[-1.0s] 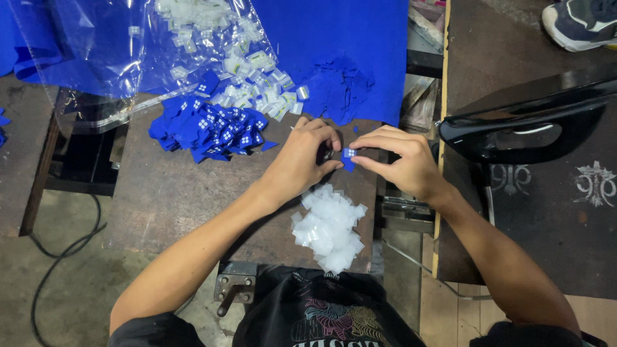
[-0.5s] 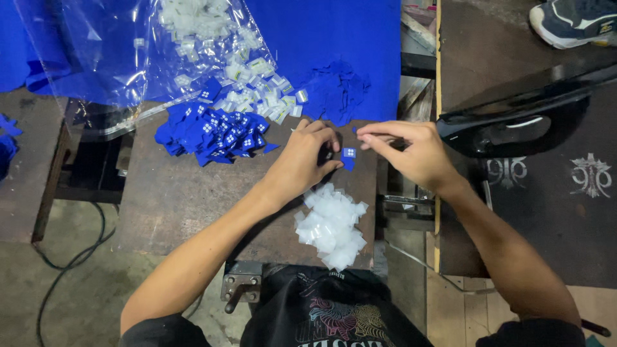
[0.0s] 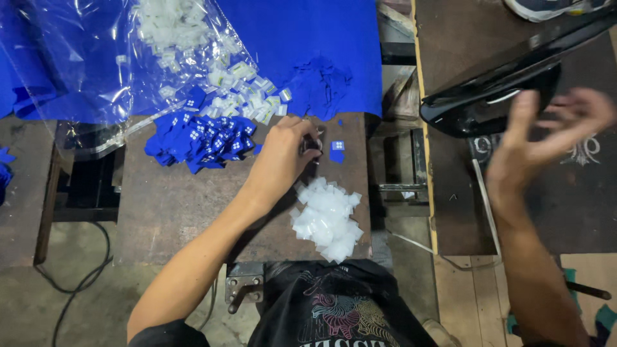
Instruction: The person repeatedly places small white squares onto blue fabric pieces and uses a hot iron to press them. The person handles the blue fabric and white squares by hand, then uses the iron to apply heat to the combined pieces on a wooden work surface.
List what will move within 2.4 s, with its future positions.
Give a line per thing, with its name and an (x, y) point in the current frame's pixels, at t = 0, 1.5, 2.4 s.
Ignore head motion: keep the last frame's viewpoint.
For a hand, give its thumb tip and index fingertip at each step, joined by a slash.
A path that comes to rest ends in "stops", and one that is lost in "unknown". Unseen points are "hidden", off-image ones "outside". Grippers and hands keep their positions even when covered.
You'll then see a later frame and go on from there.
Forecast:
black clothes iron: (501, 93) (404, 140) (401, 139)
left hand: (316, 155)/(321, 138) (308, 152)/(313, 157) (324, 166)/(319, 162)
right hand: (532, 99)/(570, 95) (389, 141)/(418, 119) (387, 139)/(423, 124)

